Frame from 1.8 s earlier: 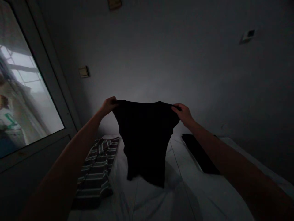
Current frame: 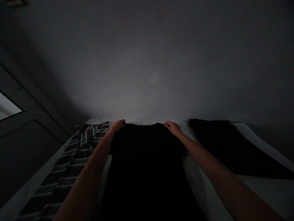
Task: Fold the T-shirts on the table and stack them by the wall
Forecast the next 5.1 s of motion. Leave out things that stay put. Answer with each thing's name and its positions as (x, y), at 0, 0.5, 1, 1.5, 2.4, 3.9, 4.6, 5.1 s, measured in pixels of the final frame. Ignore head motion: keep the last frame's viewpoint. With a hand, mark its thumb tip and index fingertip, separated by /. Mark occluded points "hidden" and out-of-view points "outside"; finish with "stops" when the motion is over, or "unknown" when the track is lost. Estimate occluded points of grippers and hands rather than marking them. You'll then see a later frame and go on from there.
black T-shirt: (147, 172) (147, 170) (149, 173) (151, 176) (152, 179) (147, 180) stops
left hand: (124, 126)/(125, 125) (122, 129)/(118, 125) (111, 194)/(110, 185) outside outside/(102, 219) (127, 157)/(122, 147) (128, 132)/(126, 127) (127, 133)/(125, 127)
right hand: (164, 125)/(164, 126) (173, 131)/(178, 132) (185, 153)/(184, 148) outside outside (164, 151)/(168, 142) (161, 131)/(162, 126) (161, 132)/(162, 126)

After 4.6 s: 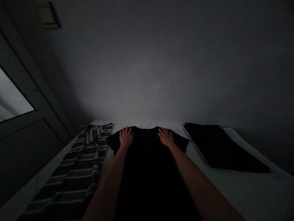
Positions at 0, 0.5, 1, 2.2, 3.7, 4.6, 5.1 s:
black T-shirt: (148, 169) (148, 169) (148, 169) (153, 180) (150, 185) (152, 177) (152, 183)
left hand: (131, 133)/(129, 128) (130, 133)/(128, 129) (131, 133)/(128, 129) outside/(111, 218) outside/(162, 220) outside outside
right hand: (160, 133)/(160, 129) (160, 133)/(161, 129) (150, 166)/(143, 155) outside (149, 153)/(149, 143) outside outside

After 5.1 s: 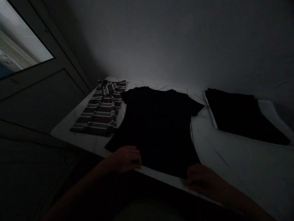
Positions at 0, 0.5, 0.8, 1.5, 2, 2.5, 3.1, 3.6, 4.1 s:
black T-shirt: (157, 128) (156, 127) (150, 122) (150, 119) (149, 118) (152, 120) (153, 124) (154, 124) (152, 123)
left hand: (141, 166)/(140, 166) (142, 132)/(143, 133) (125, 88)/(125, 87) (121, 90)/(120, 92) (120, 86)/(120, 87) (190, 105)/(183, 98) (198, 114)/(191, 105) (123, 127)/(120, 121) (127, 118)/(123, 115)
right hand: (188, 188)/(185, 188) (146, 106)/(143, 106) (137, 92)/(138, 88) (136, 93)/(140, 88) (144, 88)/(143, 86) (201, 103)/(203, 102) (200, 99)/(198, 97) (141, 91)/(139, 91) (129, 96)/(124, 93)

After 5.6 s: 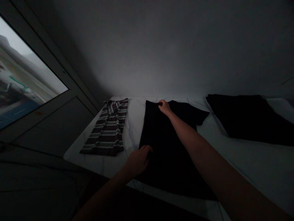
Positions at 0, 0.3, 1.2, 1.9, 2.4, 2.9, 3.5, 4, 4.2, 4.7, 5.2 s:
black T-shirt: (169, 144) (169, 145) (170, 142) (170, 142) (170, 142) (168, 144) (167, 143) (160, 146) (159, 145) (159, 142) (159, 142)
left hand: (145, 160)/(152, 153) (155, 178)/(161, 167) (154, 108)/(154, 103) (148, 164)/(153, 149) (138, 180)/(147, 175) (205, 111)/(199, 109) (200, 108)/(199, 104) unknown
right hand: (159, 106)/(157, 104) (159, 105)/(156, 107) (155, 119)/(153, 112) (160, 185)/(151, 164) (168, 198)/(157, 178) (189, 135)/(192, 131) (194, 145)/(195, 144) (173, 147)/(171, 142) (177, 148)/(174, 141) (175, 159)/(173, 147) (175, 162)/(170, 149)

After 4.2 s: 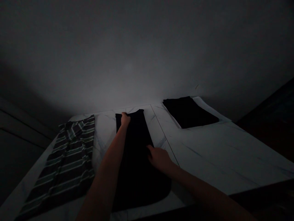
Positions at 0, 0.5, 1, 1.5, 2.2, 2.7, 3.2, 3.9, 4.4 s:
black T-shirt: (136, 157) (135, 154) (135, 154) (136, 154) (136, 151) (136, 151) (135, 147) (136, 145) (136, 149)
left hand: (129, 117)/(127, 113) (128, 121)/(129, 116) (132, 121)/(134, 117) (147, 146)/(149, 145) (149, 170)/(151, 171) (155, 195)/(151, 190) (152, 184)/(155, 181) (124, 120)/(123, 121) (124, 120)/(123, 117)
right hand: (151, 154)/(148, 148) (152, 166)/(149, 154) (153, 169)/(146, 157) (158, 179)/(151, 164) (160, 191)/(154, 188) (151, 153)/(146, 149) (139, 118)/(138, 115) (140, 111)/(141, 111) (136, 121)/(135, 115)

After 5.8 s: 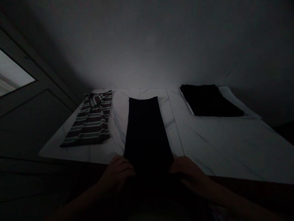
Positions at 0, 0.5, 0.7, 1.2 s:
black T-shirt: (146, 134) (145, 112) (145, 114) (144, 114)
left hand: (128, 171)/(135, 174) (132, 99)/(133, 95) (131, 100)/(132, 97) (136, 99)/(137, 96)
right hand: (180, 174)/(170, 173) (155, 96)/(155, 95) (155, 98)/(155, 97) (147, 100)/(146, 97)

